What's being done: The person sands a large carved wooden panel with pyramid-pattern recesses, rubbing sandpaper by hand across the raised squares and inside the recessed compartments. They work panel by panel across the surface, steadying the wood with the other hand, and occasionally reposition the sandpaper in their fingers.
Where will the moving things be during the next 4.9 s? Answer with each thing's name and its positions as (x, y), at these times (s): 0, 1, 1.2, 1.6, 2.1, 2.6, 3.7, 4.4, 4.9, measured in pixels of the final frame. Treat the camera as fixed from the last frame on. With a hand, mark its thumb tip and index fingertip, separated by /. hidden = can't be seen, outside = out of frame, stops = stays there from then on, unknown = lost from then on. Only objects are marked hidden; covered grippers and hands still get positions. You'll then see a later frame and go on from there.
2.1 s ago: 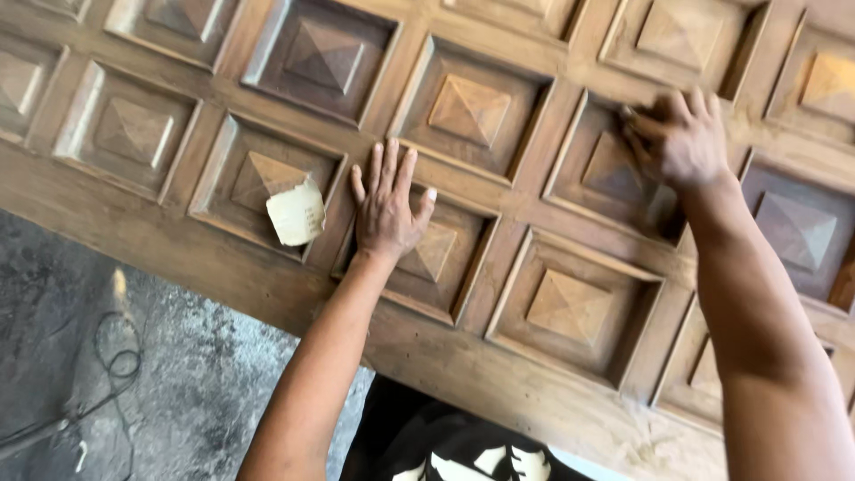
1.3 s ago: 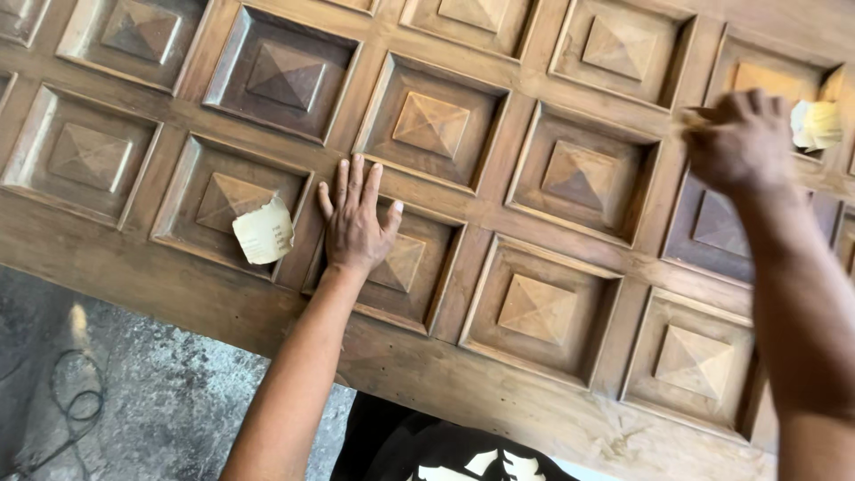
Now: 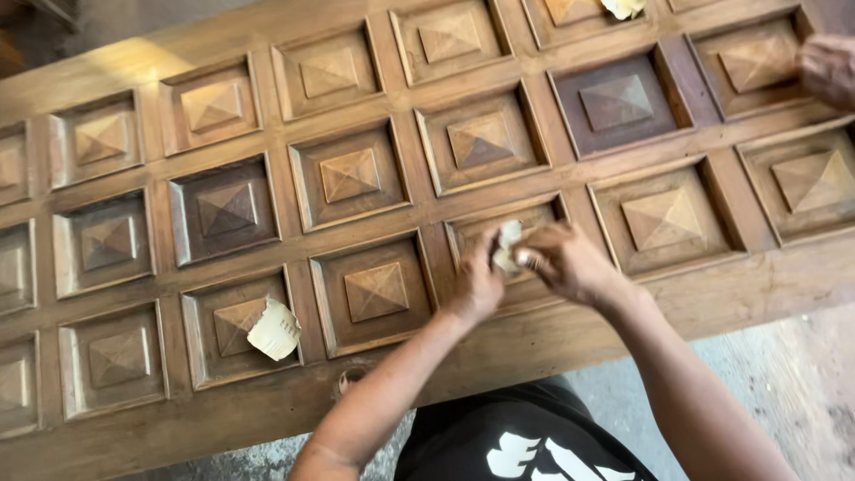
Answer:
small folded sandpaper piece, purple with pale backing: (508, 249) (460, 107) (513, 90) (519, 95) (485, 101) (459, 118) (499, 113) (497, 161) (488, 211)
left hand: (503, 258)/(506, 222) (485, 92)/(475, 95) (510, 79)/(502, 82) (515, 85)/(502, 82) (507, 94)/(495, 90) (476, 113)/(470, 109) (511, 116)/(497, 119) (502, 150)/(486, 156) (477, 203)/(480, 200)
right hand: (525, 261)/(523, 255) (555, 227)/(576, 187) (557, 227)/(578, 186) (558, 225)/(581, 182) (559, 226)/(579, 185) (556, 226)/(577, 186) (560, 223)/(581, 181) stops

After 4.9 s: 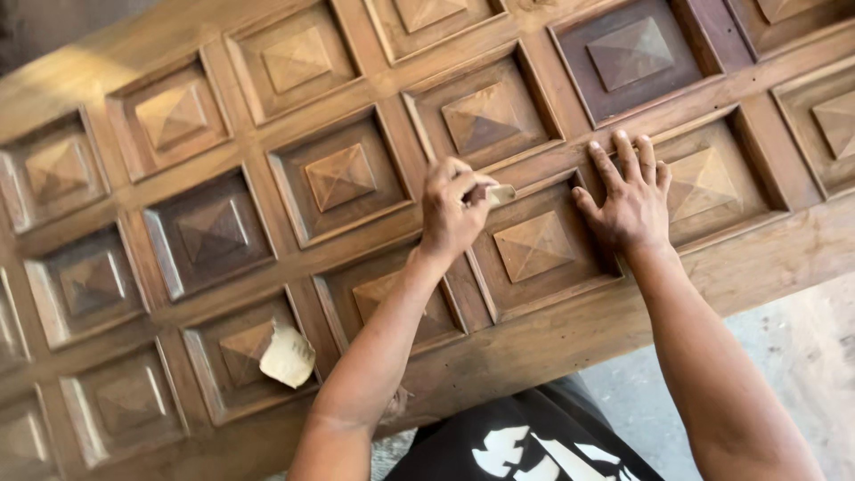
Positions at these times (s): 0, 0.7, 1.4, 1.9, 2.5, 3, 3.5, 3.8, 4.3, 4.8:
small folded sandpaper piece, purple with pale backing: (494, 195) (517, 271) (507, 93) (480, 123) (453, 140) (494, 114) (456, 131) (445, 138) (494, 115) (457, 115)
left hand: (481, 187)/(484, 184) (515, 274)/(480, 244) (392, 253)/(333, 262) (379, 255)/(323, 266) (380, 255)/(327, 265) (383, 255)/(330, 266) (377, 257)/(333, 267) stops
right hand: (574, 193)/(593, 144) (521, 260)/(507, 250) (509, 84)/(504, 74) (474, 119)/(470, 108) (460, 126)/(454, 111) (471, 116)/(474, 104) (469, 118)/(456, 103) (476, 124)/(473, 112) (471, 117)/(473, 108) (463, 109)/(469, 96)

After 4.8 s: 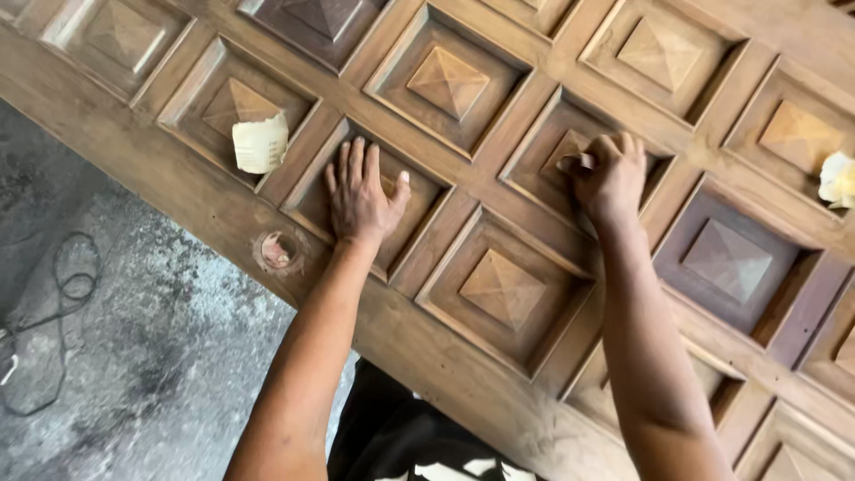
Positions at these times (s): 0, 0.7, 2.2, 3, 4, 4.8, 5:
small folded sandpaper piece, purple with pale backing: (574, 164) (600, 183) (602, 134) hidden (486, 307) (509, 171) (538, 121)
left hand: (406, 178)/(372, 145) (404, 179)/(372, 147) (399, 177)/(370, 147) (406, 175)/(373, 144) (467, 341)/(510, 313) (508, 168)/(527, 163) (533, 125)/(536, 137)
right hand: (584, 166)/(599, 164) (590, 173)/(607, 169) (621, 131)/(629, 105) (553, 131)/(552, 150) (516, 316)/(510, 312) (565, 305)/(616, 294) (552, 310)/(601, 297)

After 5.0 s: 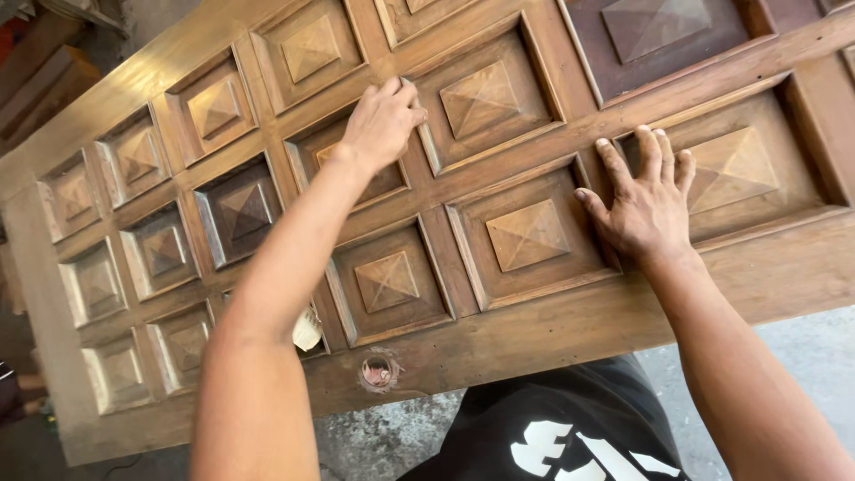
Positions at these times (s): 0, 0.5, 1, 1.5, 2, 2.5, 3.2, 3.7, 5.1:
small folded sandpaper piece, purple with pale backing: (415, 104) (422, 112) (427, 120) (434, 141) (440, 161) (425, 172) (407, 186) (452, 157) (470, 264)
left hand: (416, 110)/(428, 113) (412, 145)/(425, 146) (429, 133)/(431, 138) (427, 135)/(431, 138) (431, 145)/(430, 147) (421, 107)/(426, 112) (397, 153)/(399, 154) (450, 147)/(441, 144) (458, 251)/(461, 245)
right hand: (580, 196)/(603, 145) (577, 197)/(601, 147) (583, 191)/(606, 140) (584, 197)/(606, 145) (586, 196)/(607, 144) (589, 196)/(612, 142) (594, 192)/(620, 142) (592, 194)/(616, 141) (475, 297)/(471, 232)

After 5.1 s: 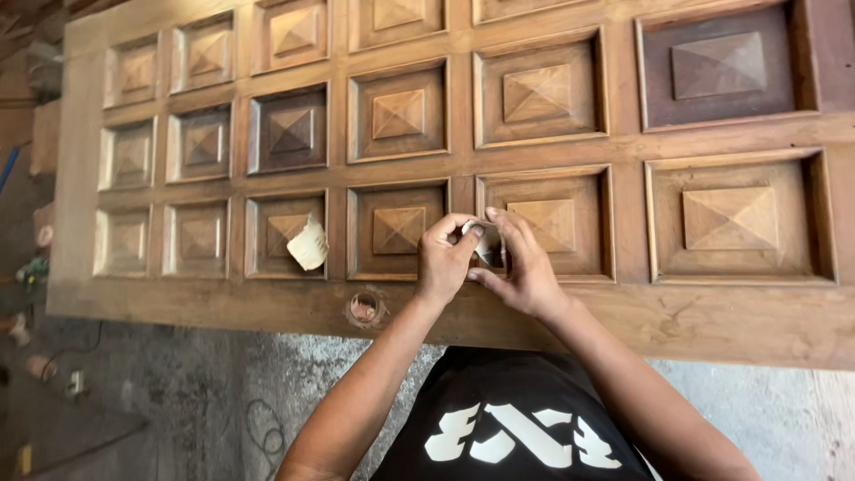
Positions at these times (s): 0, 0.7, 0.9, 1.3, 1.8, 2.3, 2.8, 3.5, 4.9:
small folded sandpaper piece, purple with pale backing: (484, 243) (513, 91) (483, 103) (483, 103) (475, 80) (481, 100) (486, 64) (491, 95) (478, 88)
left hand: (477, 229)/(481, 225) (421, 191)/(391, 160) (422, 197)/(393, 167) stops
right hand: (478, 274)/(495, 213) (519, 103)/(515, 79) (485, 99)/(483, 82) (488, 96)/(483, 80) (493, 99)/(483, 78) (486, 92)/(480, 79) (492, 87)/(489, 55) (493, 84)/(486, 64) (491, 91)/(482, 75)

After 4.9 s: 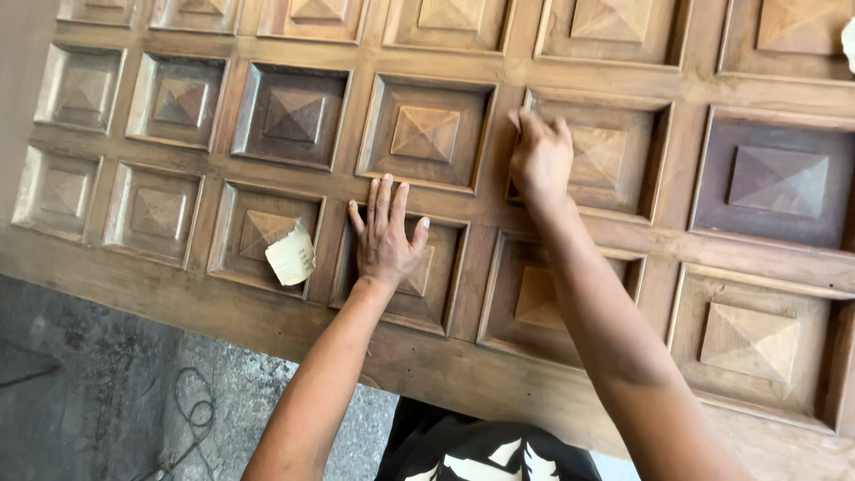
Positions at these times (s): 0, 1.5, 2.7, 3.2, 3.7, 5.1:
small folded sandpaper piece, purple with pale backing: (516, 120) (524, 144) (563, 127) (542, 162) (586, 192) (600, 208)
right hand: (529, 128)/(523, 107) (530, 128)/(524, 114) (547, 140)/(561, 140) (548, 149)/(568, 150) (574, 194)/(584, 188) (576, 207)/(571, 195)

